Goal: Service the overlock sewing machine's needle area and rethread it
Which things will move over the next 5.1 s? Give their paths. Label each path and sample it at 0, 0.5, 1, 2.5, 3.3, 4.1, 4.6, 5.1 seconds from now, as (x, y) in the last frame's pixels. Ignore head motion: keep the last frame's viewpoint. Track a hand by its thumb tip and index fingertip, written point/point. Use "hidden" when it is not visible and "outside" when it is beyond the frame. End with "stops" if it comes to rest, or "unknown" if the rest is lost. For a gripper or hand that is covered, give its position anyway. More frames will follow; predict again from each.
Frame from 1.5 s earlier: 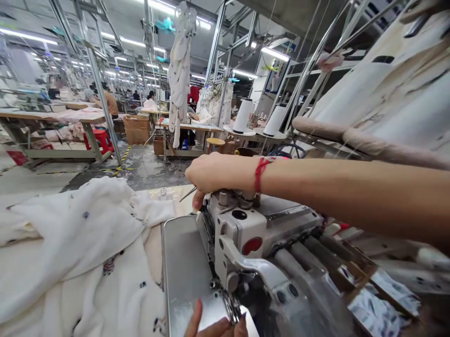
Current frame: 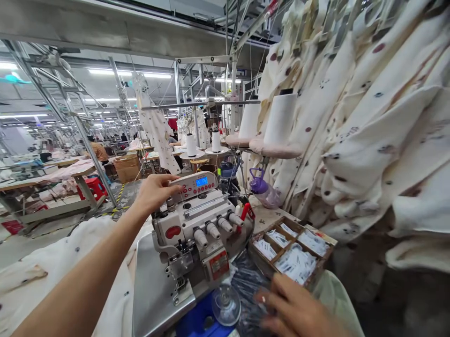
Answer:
white spotted fleece garment: (60, 276) (60, 276) (60, 276) outside outside outside outside outside
right hand: (261, 308)/(253, 300) (251, 218)/(255, 218) (219, 305)/(225, 323) outside outside outside outside (196, 311)/outside

